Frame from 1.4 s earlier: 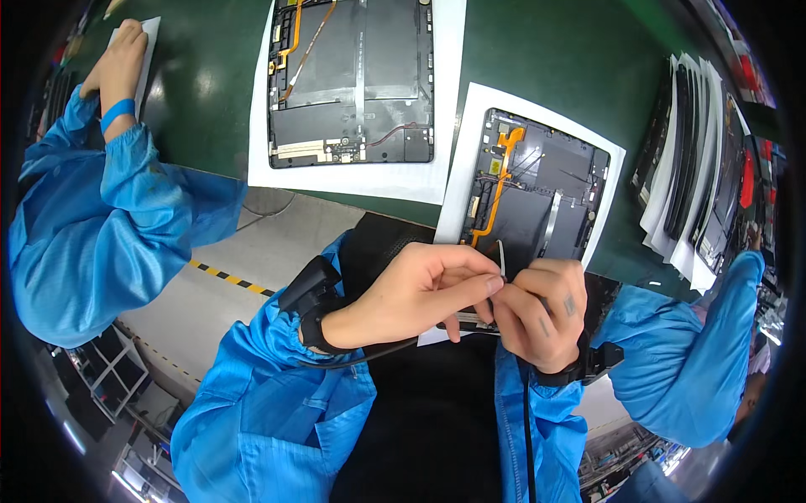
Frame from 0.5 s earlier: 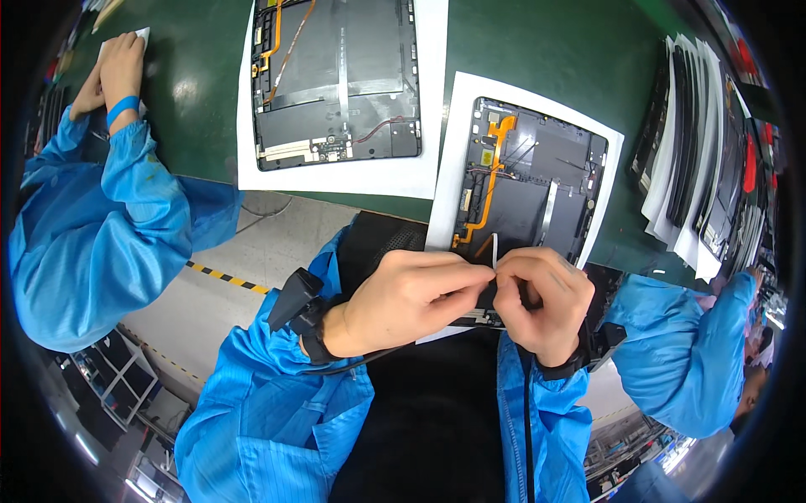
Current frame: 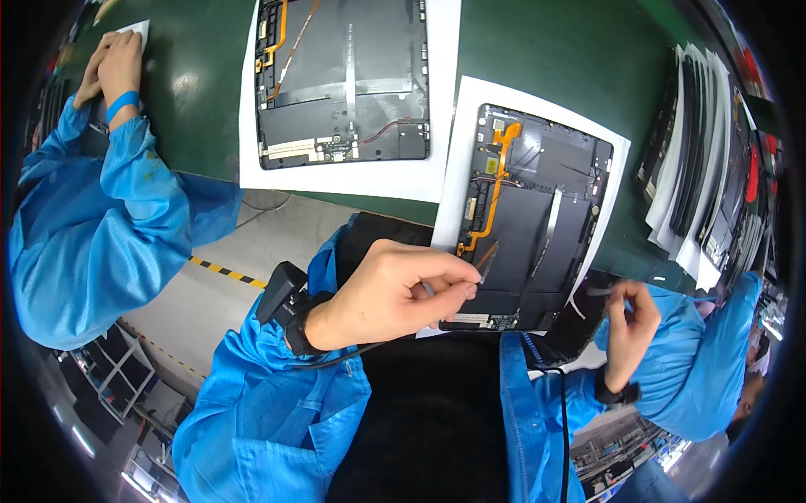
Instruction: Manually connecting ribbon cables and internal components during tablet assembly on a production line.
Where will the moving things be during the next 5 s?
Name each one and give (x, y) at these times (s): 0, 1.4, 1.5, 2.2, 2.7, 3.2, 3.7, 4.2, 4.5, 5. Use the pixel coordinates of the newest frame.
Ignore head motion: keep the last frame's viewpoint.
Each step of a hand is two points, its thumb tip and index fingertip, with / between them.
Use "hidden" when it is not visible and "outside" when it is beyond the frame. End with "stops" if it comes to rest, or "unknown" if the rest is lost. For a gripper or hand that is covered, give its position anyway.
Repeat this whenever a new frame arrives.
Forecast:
left hand: (459, 289)/(471, 282) (483, 284)/(482, 278) (483, 285)/(483, 274) (451, 272)/(483, 249) (442, 272)/(483, 251) (443, 271)/(488, 247) (458, 269)/(496, 233) (469, 261)/(505, 222) (475, 262)/(513, 215) (483, 243)/(527, 197)
right hand: (615, 295)/(616, 293) (508, 293)/(524, 270) (499, 271)/(506, 252) (533, 200)/(543, 192) (532, 193)/(543, 188) (533, 190)/(546, 187) (534, 190)/(548, 186) (536, 189)/(548, 184) (536, 188)/(548, 184) (573, 215)/(588, 207)

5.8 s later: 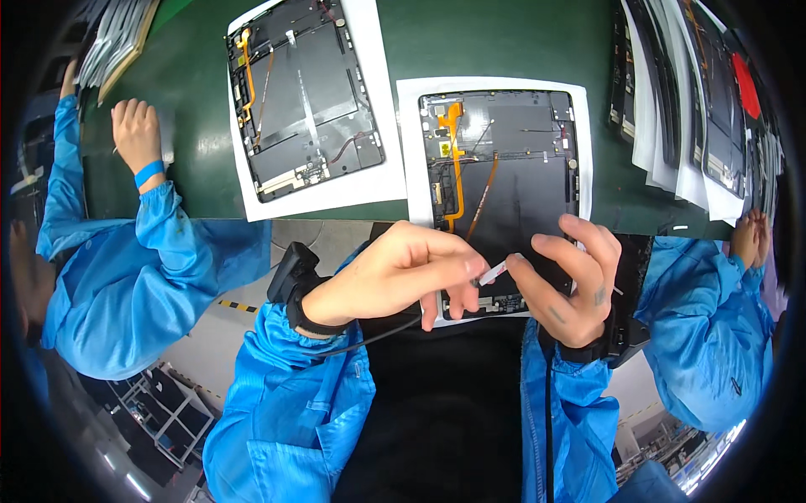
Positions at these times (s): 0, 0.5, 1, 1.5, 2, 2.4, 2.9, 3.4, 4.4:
open black tablet chassis on white sheet: (501, 195) (501, 195) (501, 195) (501, 195) (501, 195) (501, 195) (512, 194) (486, 171) (487, 158)
long white backing strip: (492, 273) (514, 272) (523, 267) (556, 294) (605, 317) hidden hidden hidden hidden
left hand: (470, 266)/(486, 277) (480, 300)/(490, 287) (492, 313)/(512, 290) (491, 328)/(514, 313) (480, 369)/(508, 356) (473, 333)/(482, 319) (454, 282)/(460, 248) (399, 237)/(346, 170) (456, 311)/(475, 271)
right hand: (524, 267)/(516, 261) (512, 305)/(519, 290) (529, 300)/(533, 288) (570, 280)/(575, 276) (648, 295)/(649, 291) (536, 342)/(531, 331) (590, 273)/(586, 256) (519, 161)/(527, 146) (522, 140)/(522, 127)

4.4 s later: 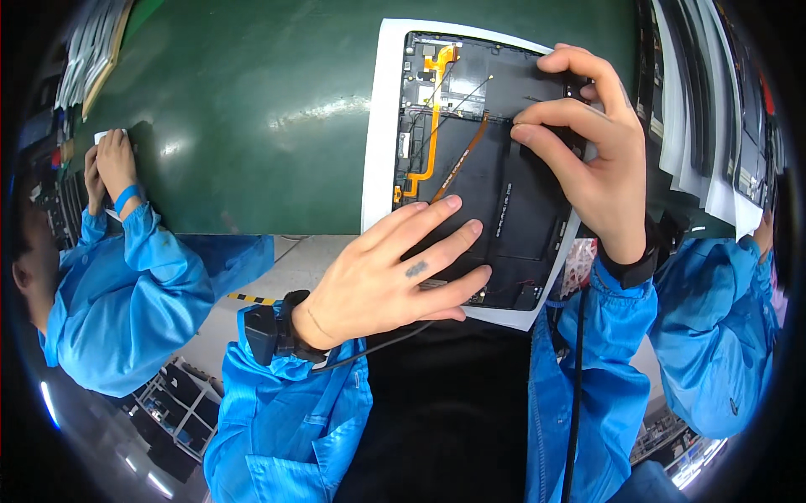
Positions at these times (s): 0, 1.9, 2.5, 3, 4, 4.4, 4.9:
right hand: (532, 135)/(534, 120) (543, 120)/(544, 110) (546, 115)/(547, 105) (533, 125)/(539, 118) (539, 139)/(545, 132) (537, 144)/(546, 135) (528, 147)/(536, 133)

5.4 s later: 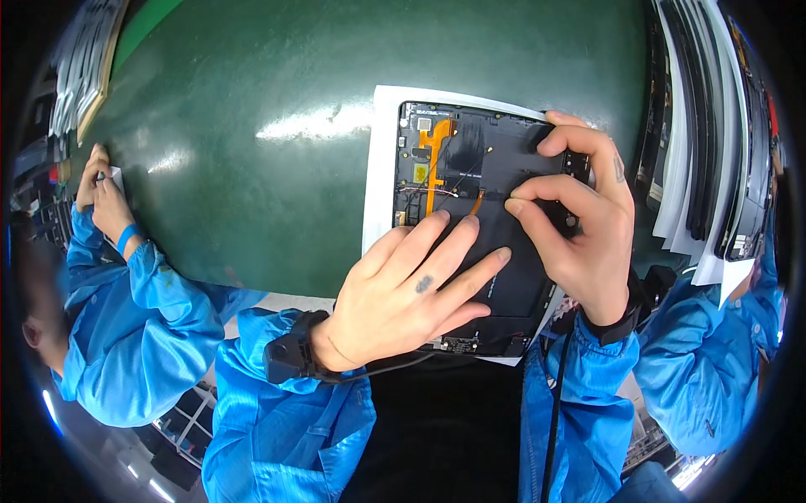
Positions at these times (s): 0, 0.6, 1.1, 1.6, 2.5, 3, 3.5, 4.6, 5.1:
open black tablet chassis on white sheet: (480, 228) (480, 228) (480, 228) (479, 215) (286, 110) stops
open black tablet chassis on white sheet: (751, 163) (751, 163) (751, 163) (751, 163) (768, 160) (759, 240) (509, 277) (508, 291) (508, 291)
left hand: (474, 311)/(497, 261) (484, 280)/(506, 217) (417, 300)/(422, 265) (403, 304)/(404, 302) (386, 267)/(388, 251) (512, 354)/(549, 263) (445, 322)/(452, 278) (465, 342)/(481, 329) (466, 340)/(482, 325)
right hand: (525, 205)/(533, 197) (550, 170)/(541, 136) (582, 234)/(582, 217) (649, 311)/(662, 311) (721, 272)/(737, 240) (640, 333)/(653, 337) (526, 303)/(531, 294) (482, 339)/(481, 336) (491, 330)/(487, 329)

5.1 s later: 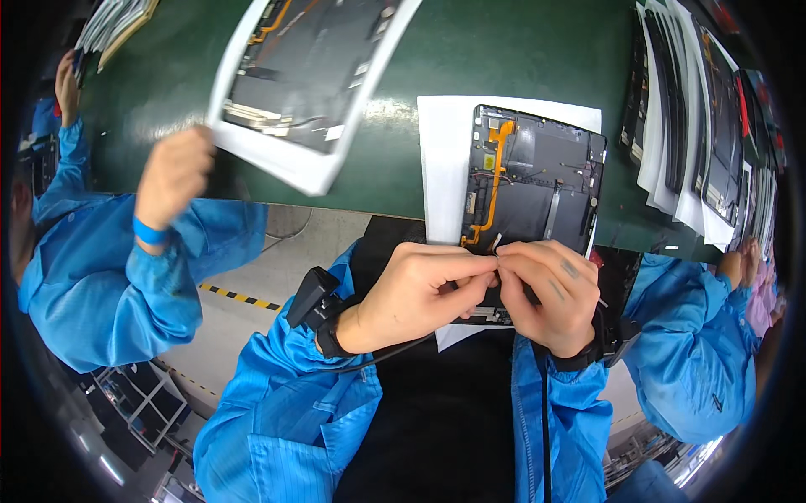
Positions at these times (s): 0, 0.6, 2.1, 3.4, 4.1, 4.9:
short white backing strip: (496, 244) (627, 285) hidden hidden hidden hidden
left hand: (482, 279)/(499, 264) (469, 278)/(479, 271) (469, 286)/(491, 245) (483, 261)/(513, 214) (491, 239)/(522, 190) (456, 268)/(447, 260)
right hand: (508, 268)/(508, 258) (641, 282)/(642, 278) (536, 193)/(547, 185) (533, 189)/(543, 182) (556, 192)/(564, 176) (596, 288)/(625, 293)

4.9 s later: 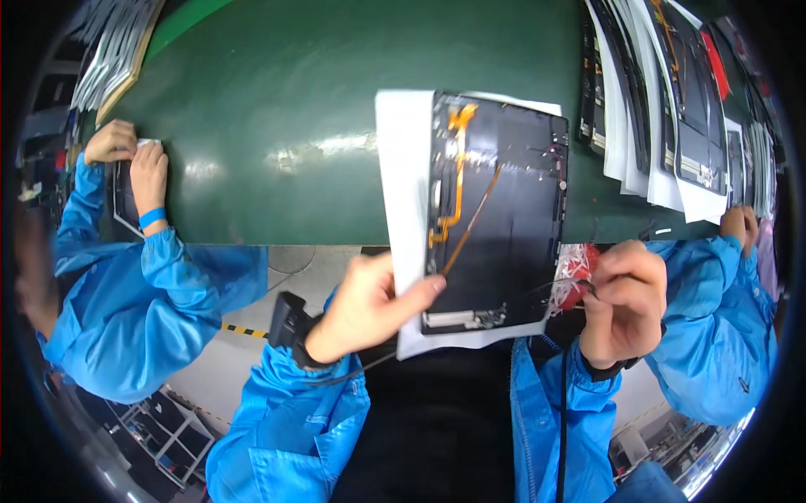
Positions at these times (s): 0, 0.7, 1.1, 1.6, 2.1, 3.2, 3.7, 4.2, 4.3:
open black tablet chassis on white sheet: (496, 211) (489, 186) stops
long white backing strip: hidden (471, 313) (475, 313) (477, 306) (481, 298) (537, 304) (610, 264) hidden hidden
left hand: (437, 282)/(430, 276) (460, 366)/(470, 352) (454, 367)/(466, 350) (456, 366)/(473, 347) (455, 359)/(470, 335) (457, 362)/(477, 352) (439, 383)/(459, 375) (464, 387)/(482, 369) (468, 337)/(477, 308)
right hand: (566, 287)/(593, 290) (473, 369)/(467, 357) (465, 359)/(472, 344) (467, 356)/(482, 336) (474, 343)/(479, 338) (559, 283)/(559, 278) (631, 279)/(631, 275) (506, 365)/(499, 341) (504, 348)/(503, 330)

